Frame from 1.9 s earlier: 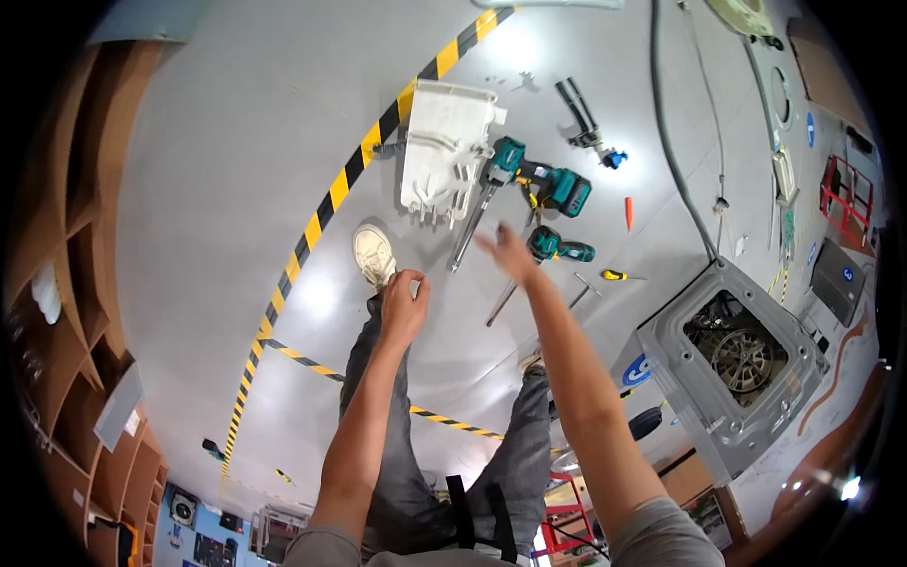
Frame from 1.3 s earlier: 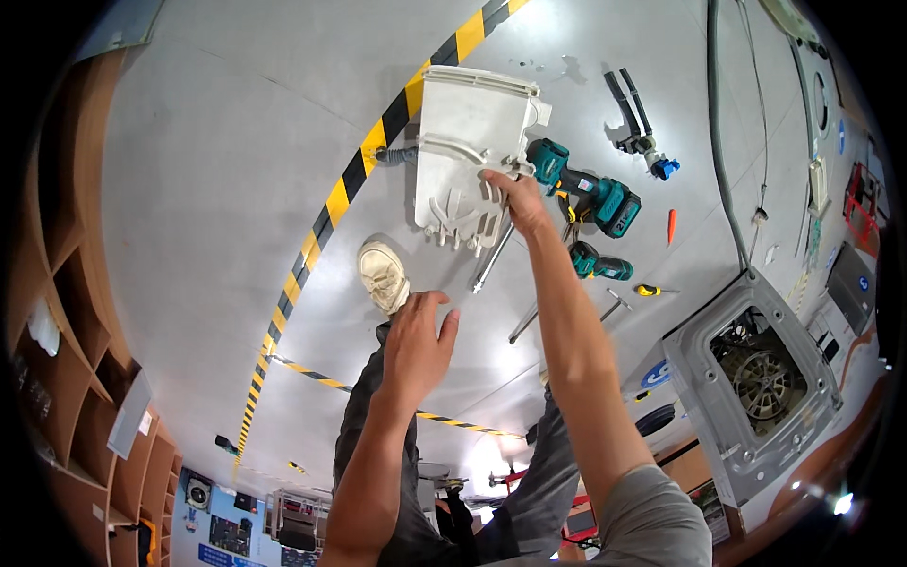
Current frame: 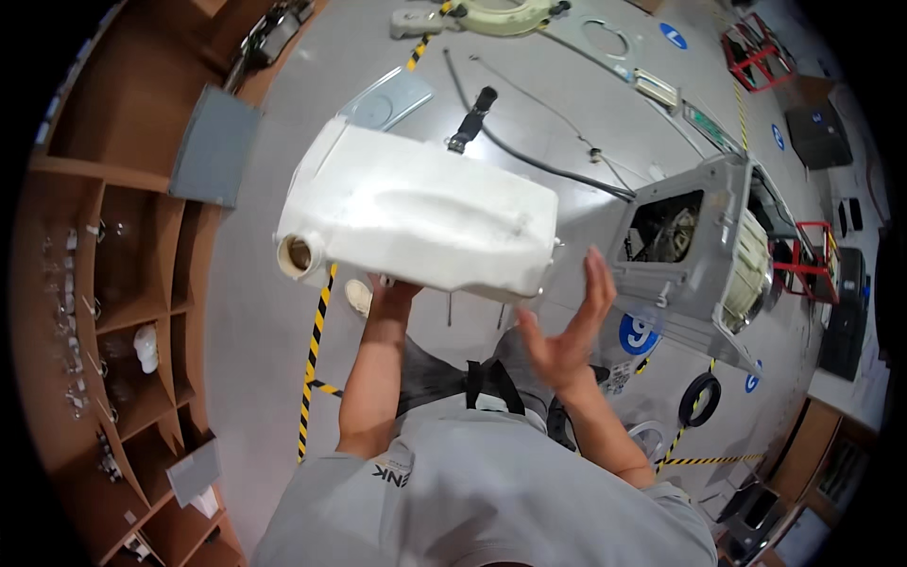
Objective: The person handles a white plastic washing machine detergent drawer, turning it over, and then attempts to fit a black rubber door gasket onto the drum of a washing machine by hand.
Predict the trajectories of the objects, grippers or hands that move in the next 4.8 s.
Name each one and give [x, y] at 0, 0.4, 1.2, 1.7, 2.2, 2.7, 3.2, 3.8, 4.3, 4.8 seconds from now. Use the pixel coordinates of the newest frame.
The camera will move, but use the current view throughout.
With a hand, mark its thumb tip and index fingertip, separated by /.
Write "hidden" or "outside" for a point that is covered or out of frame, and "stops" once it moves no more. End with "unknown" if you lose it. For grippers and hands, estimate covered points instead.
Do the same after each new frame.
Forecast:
white plastic detergent drawer housing with black hose: [418, 211] [579, 291] [635, 328] [628, 328] [701, 343] [712, 393] [713, 398] [714, 408] [727, 413] [743, 410]
left hand: [372, 232]/[399, 221] [485, 242]/[512, 236] [548, 212]/[567, 216] [559, 215]/[570, 222] [574, 314]/[595, 337] [636, 368]/[637, 373] [659, 372]/[653, 355] [674, 397]/[672, 379] [677, 443]/[686, 420] [658, 444]/[662, 420]
right hand: [517, 309]/[576, 260] [695, 354]/[699, 316] [713, 416]/[690, 376] [683, 431]/[656, 379] [672, 394]/[656, 369] [685, 422]/[678, 394] [687, 428]/[679, 395] [679, 432]/[667, 400] [671, 441]/[668, 415] [692, 465]/[682, 427]

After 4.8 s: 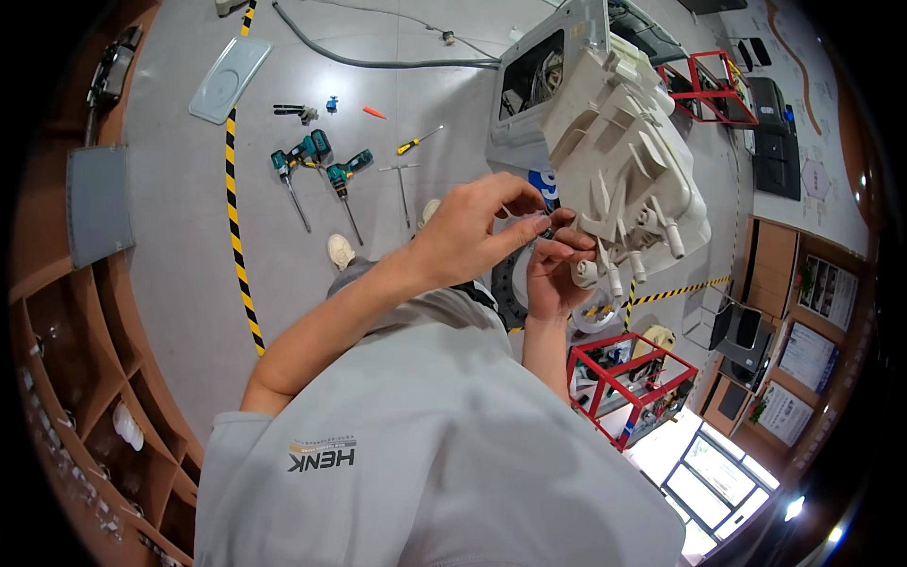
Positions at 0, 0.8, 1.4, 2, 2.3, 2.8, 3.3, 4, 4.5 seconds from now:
white plastic detergent drawer housing with black hose: [624, 163] [605, 239] [658, 213] [678, 199] [674, 183] [672, 141] [672, 131] [673, 101] [646, 110]
left hand: [538, 225]/[535, 203] [581, 245]/[560, 230] [639, 211]/[606, 190] [659, 183]/[624, 174] [654, 166]/[626, 162] [655, 122]/[628, 126] [660, 116]/[627, 114] [644, 103]/[618, 107] [602, 118]/[575, 110]
right hand: [610, 250]/[575, 213] [582, 285]/[568, 264] [636, 240]/[630, 232] [658, 209]/[644, 217] [659, 189]/[642, 200] [659, 163]/[650, 163] [672, 171]/[654, 166] [658, 186]/[649, 181] [718, 154]/[702, 143]

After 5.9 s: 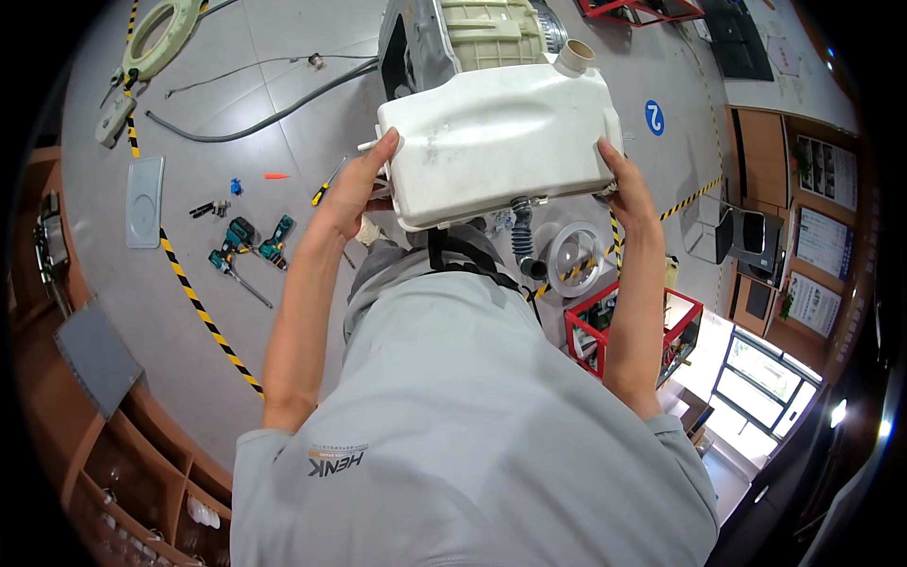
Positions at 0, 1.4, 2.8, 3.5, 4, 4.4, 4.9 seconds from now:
white plastic detergent drawer housing with black hose: [499, 142] [551, 182] [542, 109] [541, 94] [543, 100] [561, 96] [570, 86]
left hand: [392, 131]/[401, 152] [471, 191]/[483, 216] [533, 135]/[614, 182] [553, 117]/[634, 140] [549, 127]/[625, 160] [556, 139]/[615, 183] [487, 127]/[515, 168]
right hand: [605, 139]/[590, 146] [646, 165]/[637, 167] [499, 56]/[518, 52] [492, 47]/[505, 40] [497, 43]/[510, 40] [538, 24]/[552, 23] [638, 33]/[642, 47]

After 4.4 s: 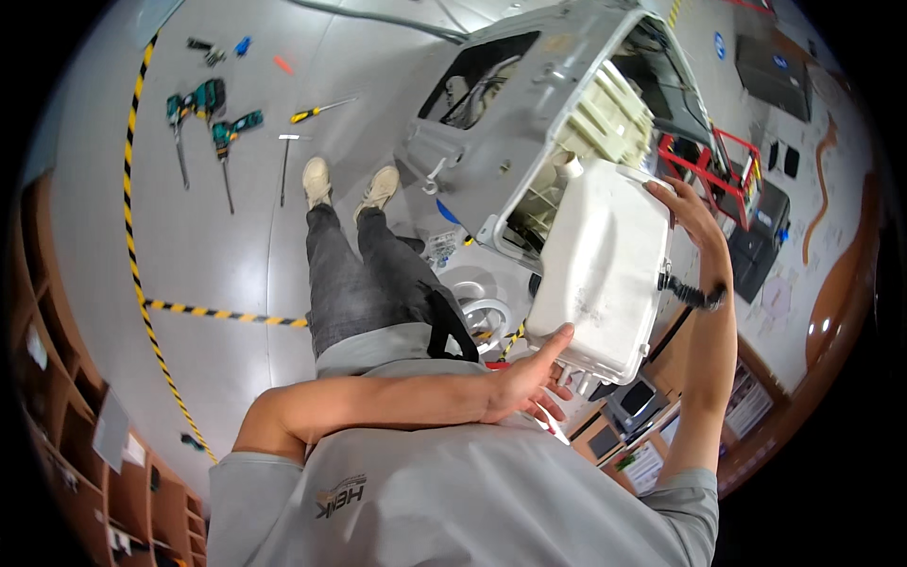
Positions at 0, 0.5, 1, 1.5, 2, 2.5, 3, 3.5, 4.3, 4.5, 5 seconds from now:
white plastic detergent drawer housing with black hose: [602, 269] [622, 282] [621, 307] [599, 338] [558, 357] [558, 348] [540, 357] [516, 362] [530, 323] [526, 316] [513, 267]
left hand: [566, 326]/[573, 382] [521, 266]/[503, 299] [515, 231]/[513, 278] [499, 301]/[505, 305] [490, 364]/[478, 333] [491, 377]/[498, 340] [482, 376]/[486, 348] [477, 372]/[467, 337] [472, 319]/[449, 268] [468, 309]/[449, 257] [432, 244]/[419, 201]
right hand: [650, 184]/[656, 184] [715, 289]/[702, 289] [698, 354]/[675, 345] [648, 389]/[644, 372] [607, 400]/[604, 385] [593, 391]/[589, 371] [573, 398]/[570, 382] [538, 406]/[537, 392] [558, 386]/[562, 373] [552, 379]/[556, 365] [542, 331]/[540, 312]

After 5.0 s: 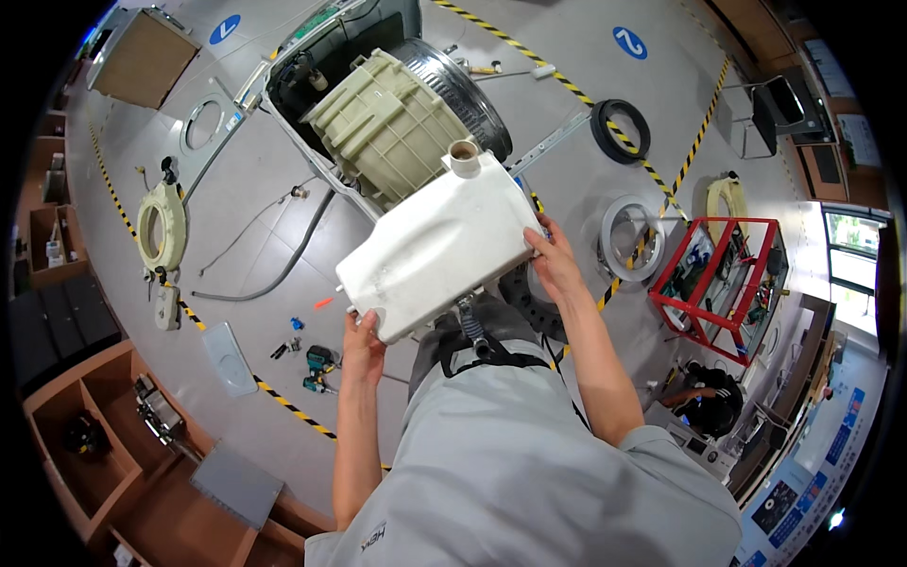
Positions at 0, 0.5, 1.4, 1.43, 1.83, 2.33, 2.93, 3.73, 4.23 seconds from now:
white plastic detergent drawer housing with black hose: [441, 242] [400, 214] [324, 311] [320, 325] [323, 294] [315, 378] [309, 369] [310, 347] [318, 299]
left hand: [372, 310]/[365, 296] [313, 304]/[320, 283] [285, 305]/[310, 263] [286, 308]/[311, 266] [268, 303]/[295, 256] [292, 344]/[312, 302] [292, 349]/[311, 309] [223, 329]/[236, 288] [217, 320]/[229, 294]
right hand: [529, 228]/[532, 213] [497, 198]/[476, 180] [422, 383]/[400, 263] [420, 392]/[392, 275] [405, 398]/[383, 265] [409, 432]/[358, 431] [411, 416]/[353, 423] [401, 375]/[365, 349] [412, 328]/[397, 289]

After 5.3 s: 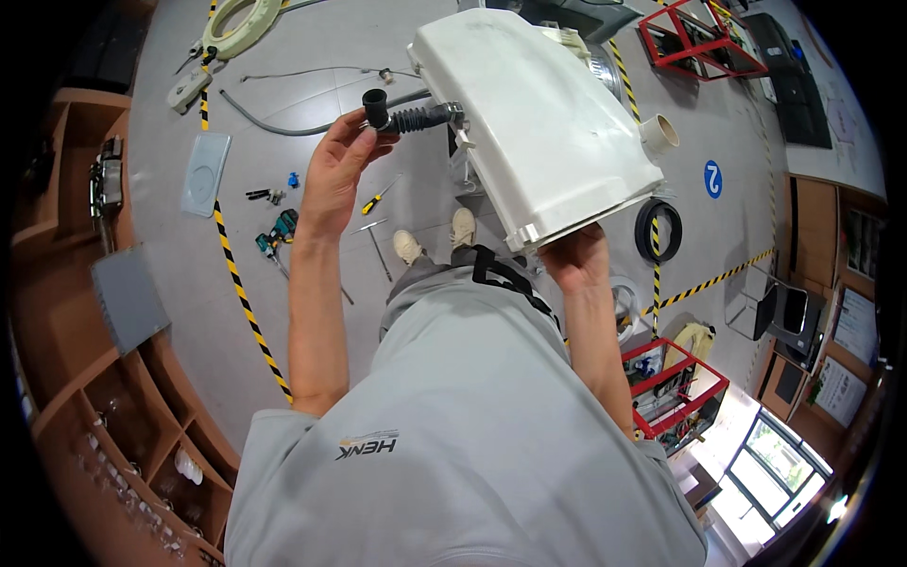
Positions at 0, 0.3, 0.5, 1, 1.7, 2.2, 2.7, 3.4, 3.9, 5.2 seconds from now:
white plastic detergent drawer housing with black hose: [536, 128] [536, 131] [533, 129] [425, 193] [431, 195] [448, 215] [466, 212] [504, 197] [469, 168] [231, 336]
left hand: [366, 129]/[380, 112] [371, 141]/[374, 122] [369, 141]/[373, 124] [271, 186]/[310, 167] [331, 214]/[342, 210] [349, 220]/[362, 221] [371, 214]/[376, 217] [397, 192]/[403, 198] [361, 211]/[381, 205] [222, 359]/[229, 371]
right hand: [584, 208]/[563, 191] [578, 212]/[557, 197] [574, 205]/[554, 194] [497, 244]/[484, 222] [514, 210]/[493, 208] [529, 231]/[515, 228] [554, 230]/[541, 224] [591, 231]/[581, 221] [570, 159]/[556, 156] [455, 343]/[461, 344]

